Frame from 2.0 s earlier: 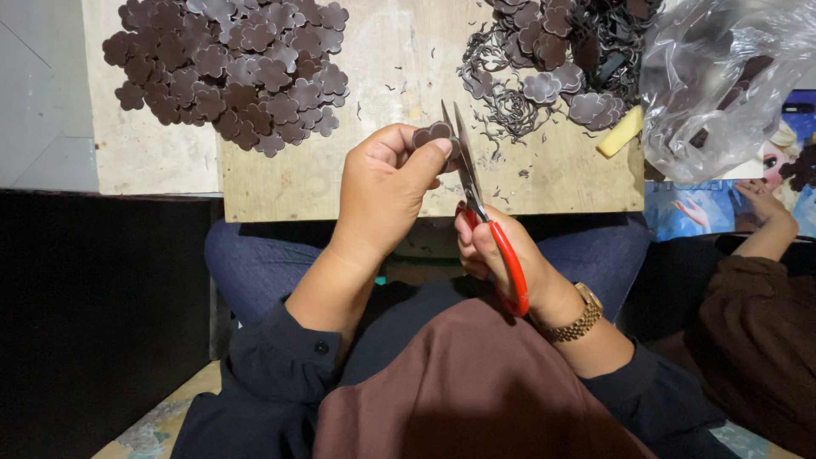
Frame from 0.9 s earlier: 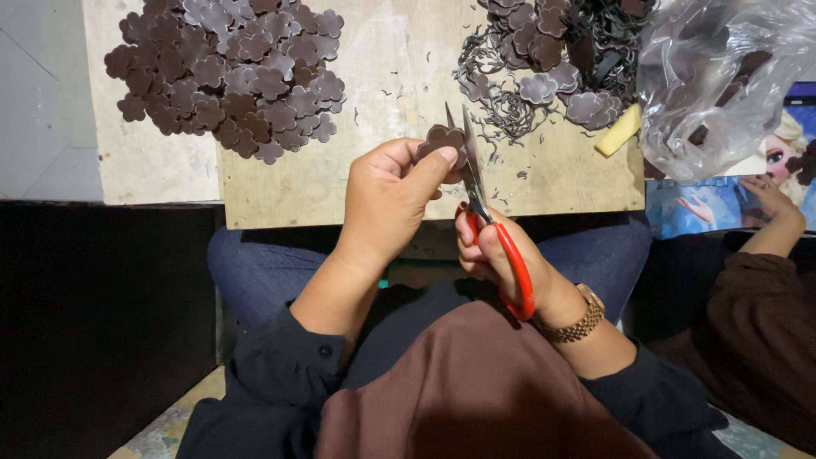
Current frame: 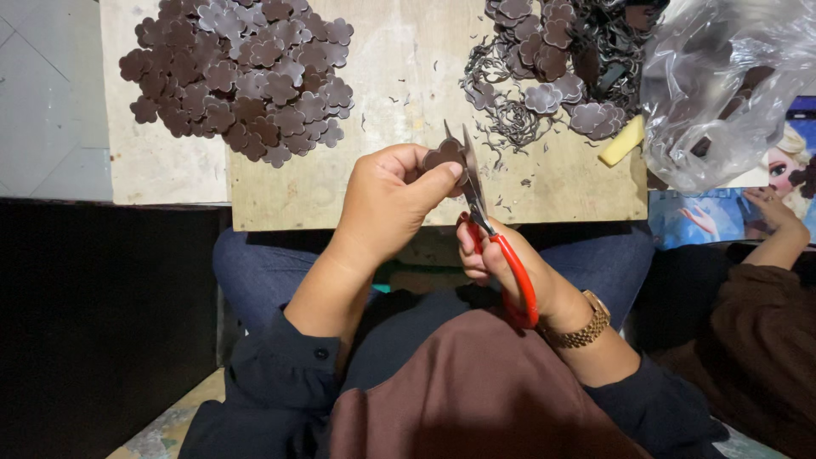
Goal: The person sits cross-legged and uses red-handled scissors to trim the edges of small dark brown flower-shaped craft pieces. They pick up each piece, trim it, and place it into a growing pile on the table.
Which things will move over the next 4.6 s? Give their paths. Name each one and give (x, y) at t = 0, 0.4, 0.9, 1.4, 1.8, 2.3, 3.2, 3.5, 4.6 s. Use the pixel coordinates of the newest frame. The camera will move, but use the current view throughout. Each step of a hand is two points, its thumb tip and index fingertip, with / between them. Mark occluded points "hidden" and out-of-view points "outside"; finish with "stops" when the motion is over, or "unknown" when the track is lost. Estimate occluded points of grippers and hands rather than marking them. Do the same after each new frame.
dark brown flower-shaped piece: (446, 161) (442, 160) (441, 162) (443, 165) (448, 173) (457, 177) (465, 180) (465, 179) (461, 171)
left hand: (453, 168)/(454, 175) (448, 169)/(449, 177) (449, 171)/(450, 177) (447, 173)/(444, 168) (453, 180)/(452, 174) (460, 180)/(458, 175) (463, 182)/(462, 183) (462, 178)/(463, 181) (454, 164)/(461, 165)

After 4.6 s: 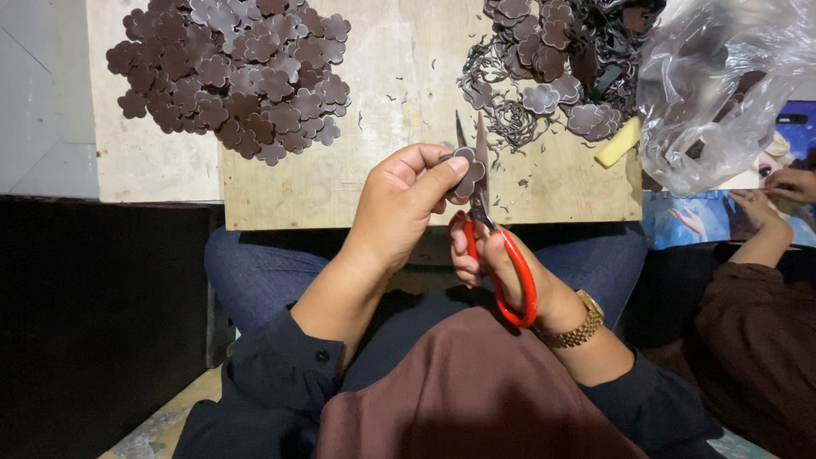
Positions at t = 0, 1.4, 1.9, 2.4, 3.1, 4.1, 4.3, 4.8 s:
dark brown flower-shaped piece: (463, 171) (437, 155) (429, 156) (432, 169) (425, 166) (435, 163) (434, 163) (435, 156)
left hand: (456, 164)/(463, 165) (444, 153)/(443, 146) (439, 151)/(435, 146) (442, 164)/(439, 162) (436, 163)/(431, 158) (443, 170)/(435, 167) (443, 168)/(434, 166) (442, 162)/(431, 154)
right hand: (494, 234)/(458, 251) (481, 239)/(470, 254) (476, 235)/(465, 255) (486, 236)/(465, 258) (473, 241)/(465, 262) (478, 260)/(450, 256) (478, 252)/(452, 258) (480, 241)/(464, 261)

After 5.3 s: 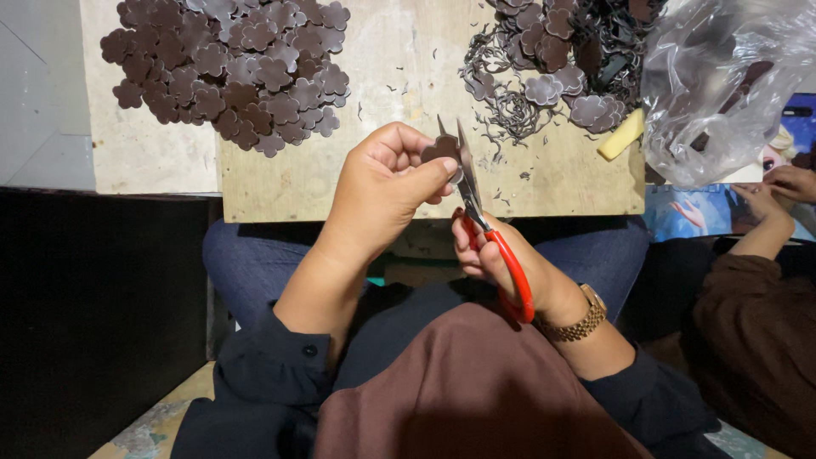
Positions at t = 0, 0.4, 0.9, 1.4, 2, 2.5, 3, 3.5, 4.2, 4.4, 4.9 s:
dark brown flower-shaped piece: (441, 157) (442, 158) (441, 161) (455, 174) (454, 172) (450, 166) (459, 165) (466, 161) (440, 157) stops
left hand: (448, 163)/(437, 159) (447, 162)/(435, 158) (447, 165)/(435, 161) (456, 177)/(448, 176) (455, 174)/(450, 173) (453, 167)/(445, 162) (464, 162)/(460, 164) (468, 157)/(466, 159) (447, 156)/(446, 157) (444, 152)/(444, 155) (438, 151)/(442, 159)
right hand: (490, 249)/(461, 250) (484, 240)/(463, 249) (488, 244)/(463, 253) (495, 257)/(447, 248) (490, 255)/(446, 244) (488, 237)/(462, 247) (492, 235)/(460, 242) (491, 227)/(466, 237) (482, 240)/(465, 247) (482, 239)/(468, 253) (488, 246)/(452, 246)

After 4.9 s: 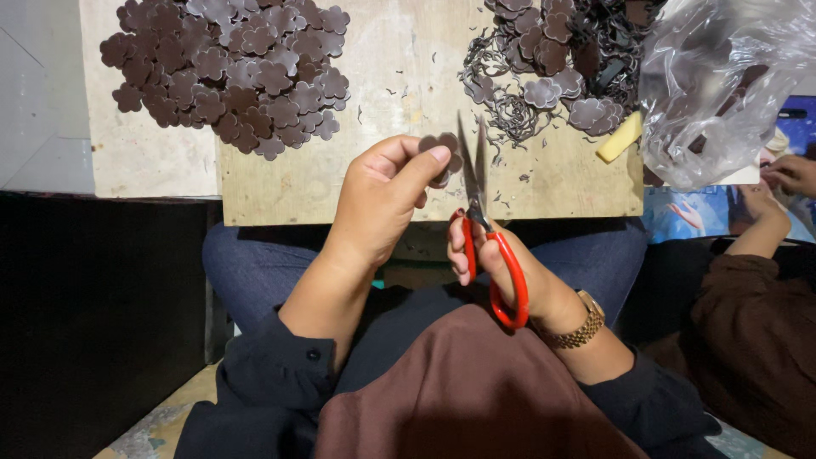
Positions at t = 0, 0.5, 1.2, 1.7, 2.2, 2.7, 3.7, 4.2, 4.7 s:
red-handled scissors: (479, 221) (477, 224) (484, 214) (478, 226) (476, 226) (480, 219) (470, 228) (472, 226) (510, 213)
dark brown flower-shaped piece: (440, 157) (448, 168) (453, 160) (437, 177) (429, 176) (427, 173) (420, 170) (423, 166) (399, 161)
left hand: (439, 154)/(443, 162) (450, 165)/(447, 178) (453, 160)/(456, 159) (444, 171)/(443, 178) (439, 171)/(436, 177) (436, 169)/(442, 160) (432, 177)/(410, 141) (435, 172)/(410, 139) (397, 157)/(395, 153)
right hand: (489, 249)/(453, 248) (486, 248)/(453, 251) (491, 231)/(464, 249) (487, 258)/(459, 256) (485, 256)/(461, 258) (483, 239)/(464, 250) (477, 256)/(462, 263) (473, 247)/(463, 257) (512, 235)/(488, 231)

